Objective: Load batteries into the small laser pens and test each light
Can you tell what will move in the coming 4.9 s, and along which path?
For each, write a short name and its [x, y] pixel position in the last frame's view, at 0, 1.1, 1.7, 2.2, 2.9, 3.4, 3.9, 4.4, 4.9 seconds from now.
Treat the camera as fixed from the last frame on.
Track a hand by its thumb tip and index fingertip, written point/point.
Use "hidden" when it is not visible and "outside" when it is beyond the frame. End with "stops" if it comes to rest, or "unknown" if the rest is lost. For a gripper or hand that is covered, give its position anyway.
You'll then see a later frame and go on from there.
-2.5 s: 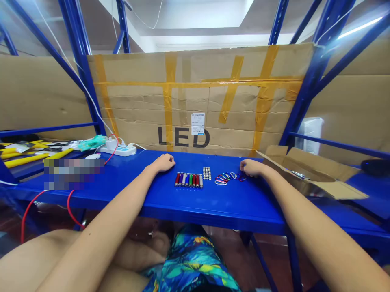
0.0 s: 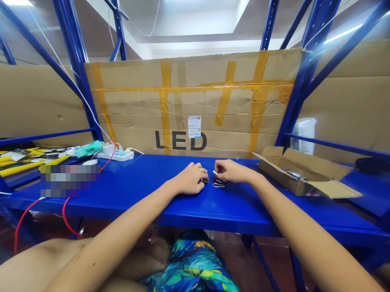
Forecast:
silver laser pen: [216, 173] [217, 169] [217, 169] [217, 170] [216, 165] stops
silver button battery: hidden hidden hidden hidden [189, 165] [198, 158] [211, 160] hidden hidden
left hand: [202, 182]/[208, 184] [199, 168]/[208, 170] [196, 169]/[204, 171] [194, 168]/[203, 170] [190, 168]/[191, 169] [198, 160]/[198, 160] [210, 162]/[212, 164] [193, 162]/[197, 162] [193, 168]/[192, 169]
right hand: [220, 176]/[219, 173] [221, 171]/[216, 168] [221, 172]/[216, 168] [221, 172]/[216, 170] [218, 169]/[215, 168] [218, 163]/[215, 162] [213, 166]/[212, 165] [219, 166]/[214, 165] [217, 166]/[212, 165]

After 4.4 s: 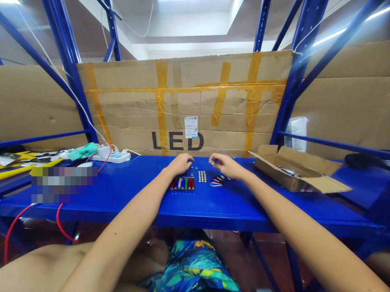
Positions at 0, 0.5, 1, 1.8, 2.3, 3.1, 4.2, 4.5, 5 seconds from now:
silver pen end cap: [192, 174] [192, 174] [192, 174] [192, 174] [192, 174] [199, 162] [203, 159] stops
silver button battery: [192, 167] [191, 167] [208, 159] hidden hidden hidden hidden hidden hidden
silver button battery: [197, 168] [197, 168] [196, 168] [194, 167] [198, 155] hidden hidden hidden hidden
left hand: [191, 162]/[194, 162] [190, 168]/[189, 169] [208, 163]/[210, 163] [192, 169]/[195, 170] [197, 159]/[198, 157] [198, 163]/[201, 164] [203, 162]/[205, 161] [205, 159]/[205, 160] [207, 159]/[205, 162]

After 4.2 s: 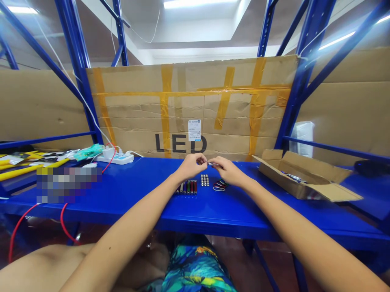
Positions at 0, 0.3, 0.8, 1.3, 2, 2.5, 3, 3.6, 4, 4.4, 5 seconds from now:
silver laser pen: [211, 163] [214, 163] [212, 163] [212, 165] [213, 169] [205, 158] [186, 154] [207, 162] [202, 159] [205, 161] [206, 165]
silver carabiner clip: [219, 189] [219, 189] [219, 189] [219, 189] [219, 189] [219, 189] [217, 188] [218, 169] [214, 165] stops
left hand: [206, 165]/[208, 164] [208, 163]/[208, 164] [210, 163]/[208, 165] [213, 166]/[209, 168] [211, 170]/[210, 171] [201, 155]/[199, 156] [190, 149]/[190, 146] [215, 165]/[214, 164] [209, 159]/[208, 160] [211, 161]/[210, 162] [210, 166]/[211, 167]
right hand: [214, 165]/[207, 166] [215, 165]/[212, 163] [213, 165]/[209, 167] [213, 166]/[212, 170] [212, 169]/[212, 175] [223, 157]/[221, 158] [221, 192]/[218, 192] [215, 165]/[218, 169] [212, 162]/[213, 164] [214, 159]/[215, 161] [213, 164]/[215, 166]

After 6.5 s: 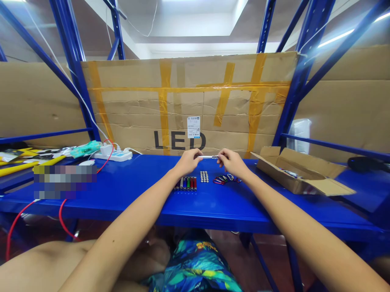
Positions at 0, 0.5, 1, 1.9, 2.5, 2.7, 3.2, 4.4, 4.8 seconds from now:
left hand: [202, 158]/[203, 157] [207, 161]/[207, 161] [184, 135]/[200, 144] [186, 136]/[201, 149] [186, 137]/[201, 149] [186, 137]/[201, 149] [185, 137]/[201, 149] stops
right hand: [219, 156]/[219, 158] [210, 163]/[210, 163] [212, 161]/[211, 163] [212, 162]/[211, 164] [212, 162]/[211, 164] [212, 161]/[211, 163] [212, 161]/[212, 164] [211, 162]/[211, 164] [213, 158]/[212, 160]

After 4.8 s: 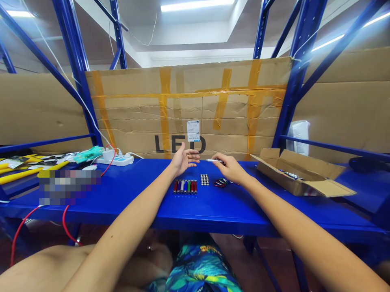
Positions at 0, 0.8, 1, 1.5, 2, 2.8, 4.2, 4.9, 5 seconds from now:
silver laser pen: [214, 161] [214, 162] [214, 162] [213, 161] [206, 166] [205, 171] [204, 173] [208, 173] [208, 173]
red laser pen: [196, 187] [196, 187] [196, 187] [196, 187] [196, 187] [196, 187] [196, 187] [202, 191] [208, 191]
left hand: [183, 141]/[198, 153] [183, 141]/[199, 152] [183, 141]/[199, 152] [186, 141]/[200, 153] [202, 168]/[202, 167] [199, 172]/[200, 171] [196, 175]/[195, 176] [196, 180]/[196, 180] [197, 181]/[196, 181]
right hand: [213, 161]/[211, 163] [213, 163]/[211, 165] [212, 163]/[211, 165] [211, 162]/[210, 164] [208, 168]/[205, 165] [211, 172]/[208, 173] [208, 170]/[202, 173] [204, 199]/[204, 199] [208, 203]/[209, 201]

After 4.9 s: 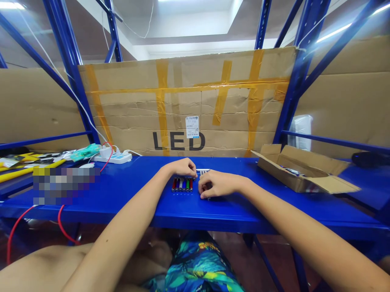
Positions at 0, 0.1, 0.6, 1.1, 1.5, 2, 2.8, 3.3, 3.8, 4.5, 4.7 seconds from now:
red laser pen: [201, 188] [207, 189] [217, 180] [218, 172] [218, 172] [219, 170] [219, 169] [217, 167] [213, 167] [212, 165] [217, 162]
silver button battery: hidden hidden [202, 181] [202, 181] [202, 181] hidden hidden [204, 183] [205, 180] [207, 161] hidden
left hand: [195, 177]/[195, 177] [196, 178]/[195, 178] [196, 169]/[196, 171] [191, 176]/[191, 176] [189, 175]/[192, 176] [204, 177]/[209, 181] [203, 179]/[212, 184] [203, 186]/[203, 186] [202, 181]/[203, 181] [206, 164]/[210, 164] [205, 168]/[208, 169]
right hand: [203, 197]/[203, 197] [208, 201]/[208, 199] [224, 183]/[217, 180] [220, 172]/[215, 172] [221, 172]/[215, 172] [224, 168]/[217, 172] [224, 167]/[218, 171] [221, 165]/[216, 169] [215, 168]/[211, 169] [211, 167]/[209, 163] [215, 165]/[212, 163]

